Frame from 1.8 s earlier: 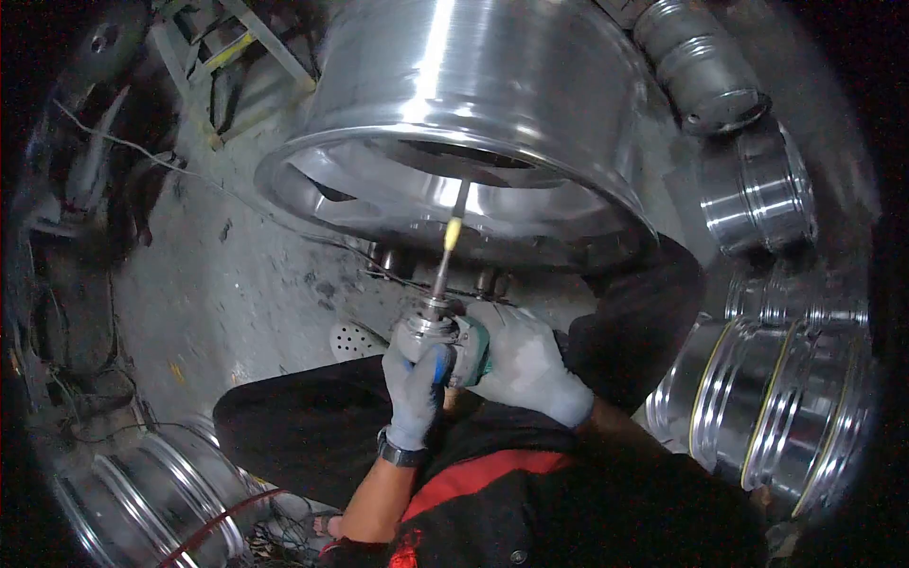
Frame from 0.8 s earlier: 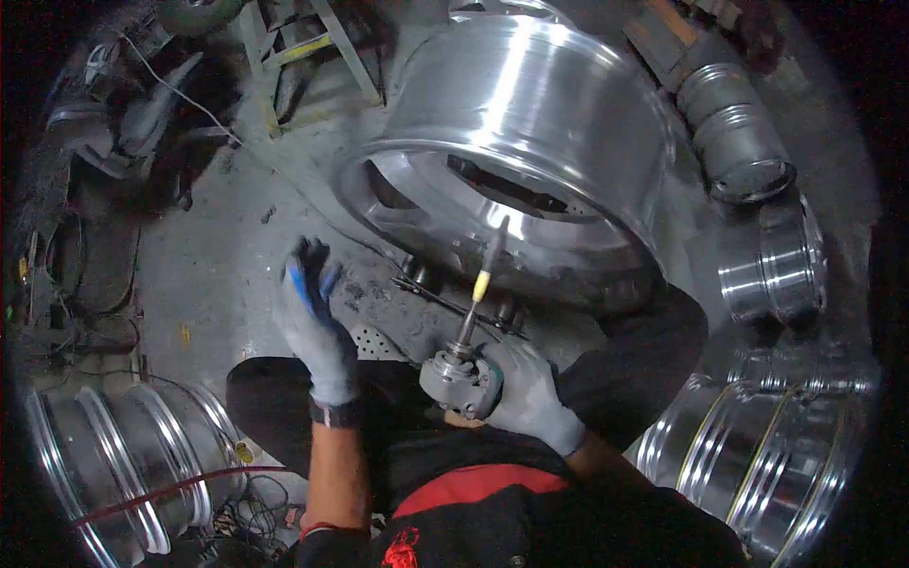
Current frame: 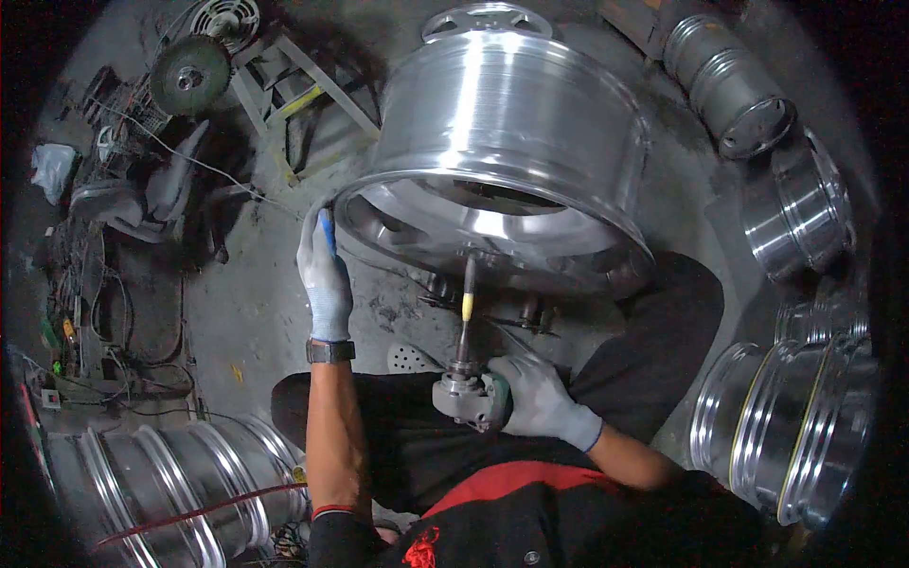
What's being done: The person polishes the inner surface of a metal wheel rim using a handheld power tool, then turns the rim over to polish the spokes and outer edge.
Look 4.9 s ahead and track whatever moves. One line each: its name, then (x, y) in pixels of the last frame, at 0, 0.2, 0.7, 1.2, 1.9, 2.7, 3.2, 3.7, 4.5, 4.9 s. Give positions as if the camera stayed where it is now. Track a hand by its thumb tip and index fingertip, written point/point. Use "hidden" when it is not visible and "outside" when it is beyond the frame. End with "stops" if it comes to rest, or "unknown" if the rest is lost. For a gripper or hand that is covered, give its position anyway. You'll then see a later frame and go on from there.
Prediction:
green angle grinder with polishing bit: (463, 392) (461, 393) (460, 400) (466, 404) (474, 375) (474, 346) (476, 346) (470, 346) (457, 337) (444, 334)
left hand: (322, 211)/(327, 194) (322, 207)/(328, 188) (366, 197)/(370, 163) (460, 214)/(472, 165) (316, 223)/(333, 180) (497, 366)/(488, 336) (500, 372)/(488, 335) (492, 367)/(487, 340) (474, 347)/(469, 326) (459, 342)/(453, 320)
right hand: (485, 410)/(491, 364) (486, 413)/(488, 365) (487, 413)/(487, 369) (489, 416)/(484, 371) (491, 397)/(497, 344) (493, 362)/(501, 317) (489, 370)/(502, 320) (484, 367)/(499, 323) (471, 371)/(485, 315) (467, 362)/(477, 316)

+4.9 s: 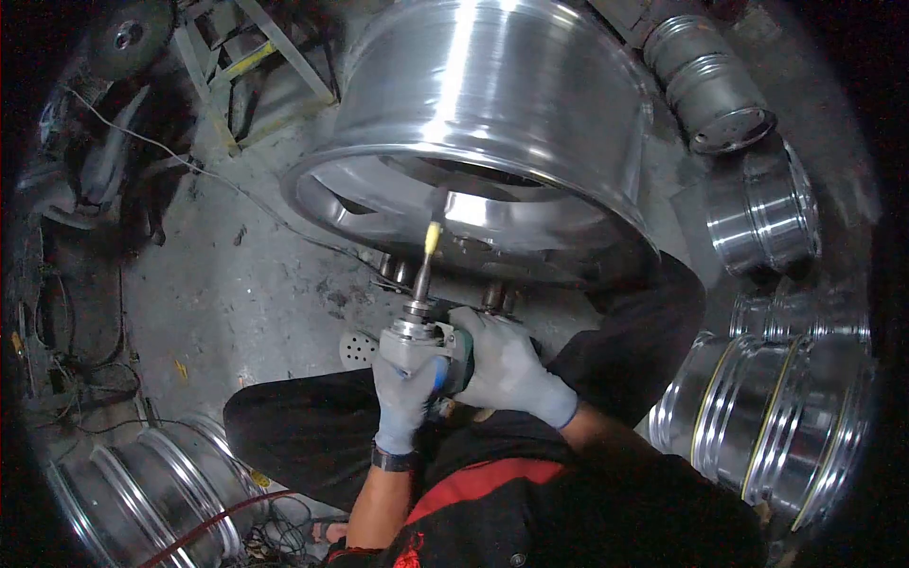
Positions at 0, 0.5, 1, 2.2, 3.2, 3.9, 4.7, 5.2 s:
green angle grinder with polishing bit: (418, 339) (461, 347) (430, 339) (448, 337) (446, 333) (446, 331) (435, 334) (438, 334)
left hand: (438, 350)/(429, 324) (487, 365)/(473, 339) (457, 354)/(445, 331) (468, 355)/(456, 331) (469, 353)/(458, 327) (465, 352)/(456, 331) (458, 351)/(449, 327) (457, 349)/(448, 324)
right hand: (443, 368)/(454, 316) (471, 374)/(485, 325) (452, 367)/(463, 319) (459, 375)/(475, 327) (455, 373)/(468, 320) (457, 372)/(473, 324) (452, 371)/(466, 322) (449, 373)/(464, 322)

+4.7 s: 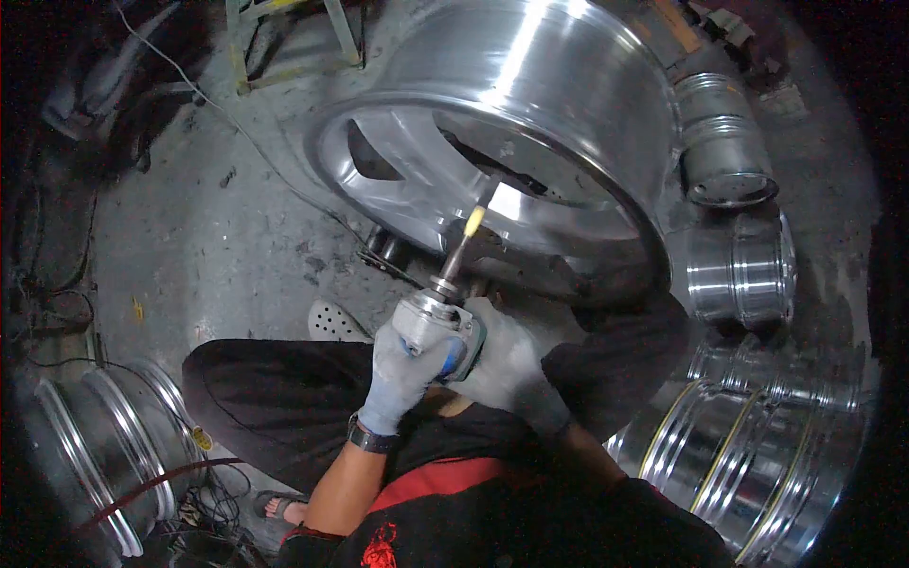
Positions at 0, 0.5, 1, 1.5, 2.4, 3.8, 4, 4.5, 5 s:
green angle grinder with polishing bit: (432, 318) (436, 318) (414, 312) (411, 318) (422, 319) (431, 321) (425, 321) (427, 324) (437, 333)
left hand: (457, 339)/(449, 313) (457, 337)/(449, 309) (434, 332)/(433, 300) (429, 334)/(428, 308) (438, 334)/(436, 309) (448, 340)/(447, 314) (446, 340)/(444, 316) (445, 339)/(443, 315) (454, 349)/(451, 326)

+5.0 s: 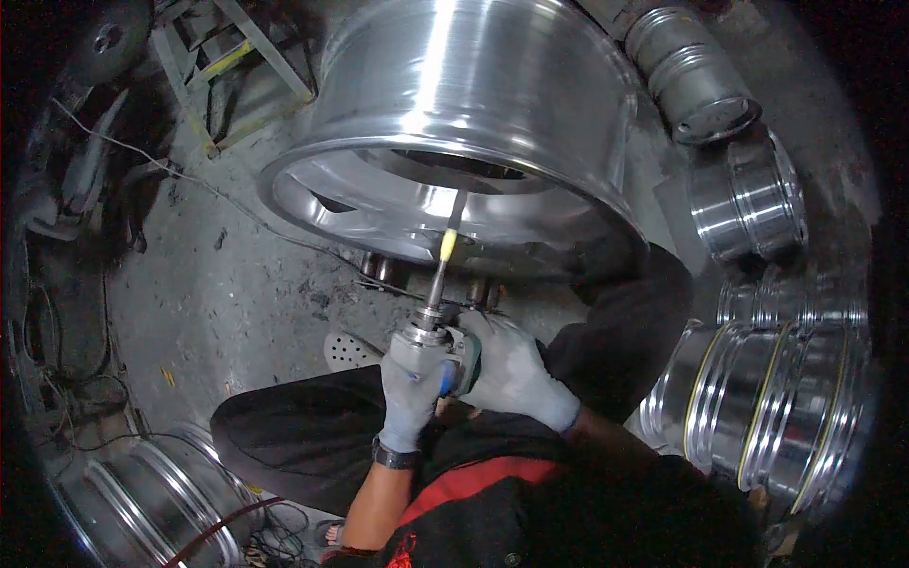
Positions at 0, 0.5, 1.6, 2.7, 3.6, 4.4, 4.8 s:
green angle grinder with polishing bit: (428, 345) (400, 341) (398, 337) (336, 341) (380, 344) stops
left hand: (445, 357)/(440, 335) (420, 348)/(413, 320) (421, 345)/(415, 323) (355, 343)/(351, 306) (400, 352)/(400, 315) (410, 338)/(400, 309) (393, 347)/(391, 323)
right hand: (446, 364)/(460, 318) (428, 361)/(440, 313) (438, 380)/(443, 309) (384, 372)/(394, 312) (422, 379)/(427, 310) stops

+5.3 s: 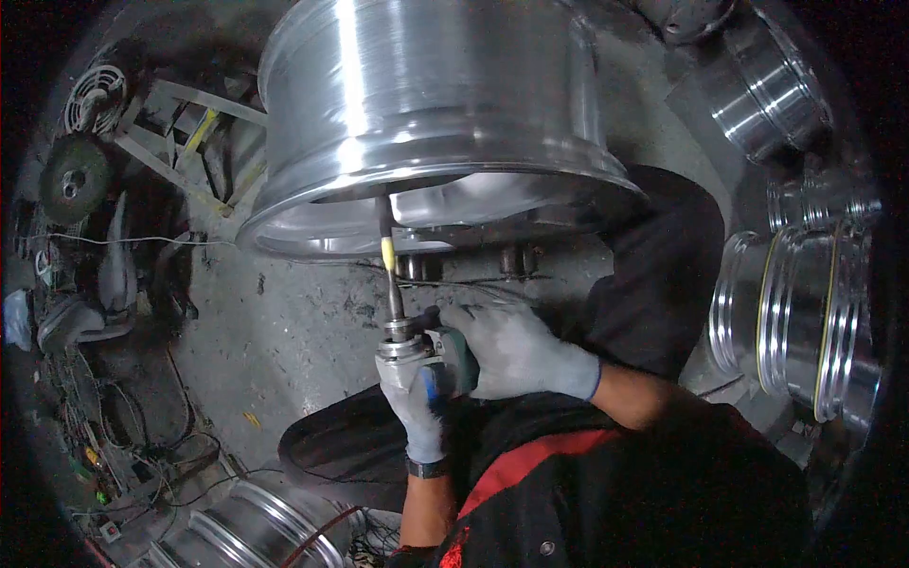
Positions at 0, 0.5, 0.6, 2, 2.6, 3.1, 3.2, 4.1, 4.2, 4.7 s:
green angle grinder with polishing bit: (408, 355) (432, 347) (428, 348) (384, 353) (400, 352) (405, 355) (397, 356) (450, 386) (450, 391) (435, 396)
left hand: (425, 352)/(416, 323) (447, 354)/(425, 324) (444, 354)/(424, 324) (393, 358)/(395, 323) (412, 350)/(412, 324) (418, 350)/(413, 323) (410, 356)/(403, 323) (218, 323)/(220, 291) (208, 273)/(204, 244) (250, 230)/(242, 220)
right hand: (459, 371)/(450, 306) (477, 376)/(465, 300) (472, 375)/(463, 300) (443, 371)/(434, 309) (452, 375)/(446, 311) (446, 374)/(445, 317) (441, 374)/(439, 318) (480, 403)/(477, 342) (480, 410)/(476, 349) (474, 418)/(459, 350)

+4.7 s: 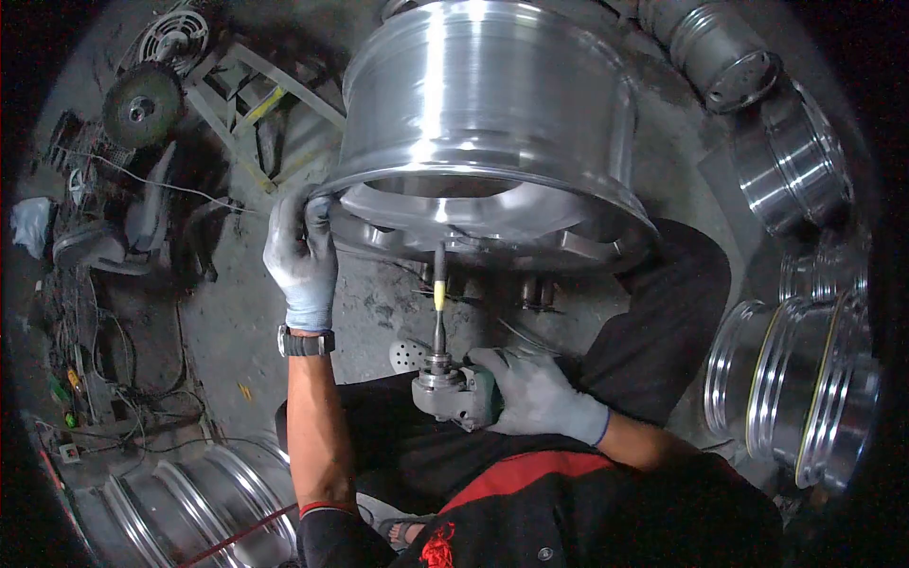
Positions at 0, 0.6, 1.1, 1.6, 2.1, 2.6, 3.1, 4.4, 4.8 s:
green angle grinder with polishing bit: (445, 389) (434, 385) (389, 365) (308, 365) (288, 354) (278, 347) (282, 346) (292, 333) (291, 336)
large polished metal wheel rim: (486, 139) (481, 146) (476, 155) stops
left hand: (321, 195)/(315, 186) (307, 212)/(308, 204) (379, 381)/(364, 352) (299, 397)/(314, 361) (265, 384)/(278, 346) (254, 369)/(271, 332) (253, 375)/(267, 341) (267, 361)/(277, 329) (263, 360)/(284, 321)
right hand: (475, 418)/(475, 351) (471, 414)/(461, 348) (428, 404)/(423, 330) (349, 414)/(331, 330) (320, 406)/(315, 318) (305, 392)/(306, 304) (309, 393)/(310, 307) (313, 384)/(320, 296) (318, 387)/(320, 298)

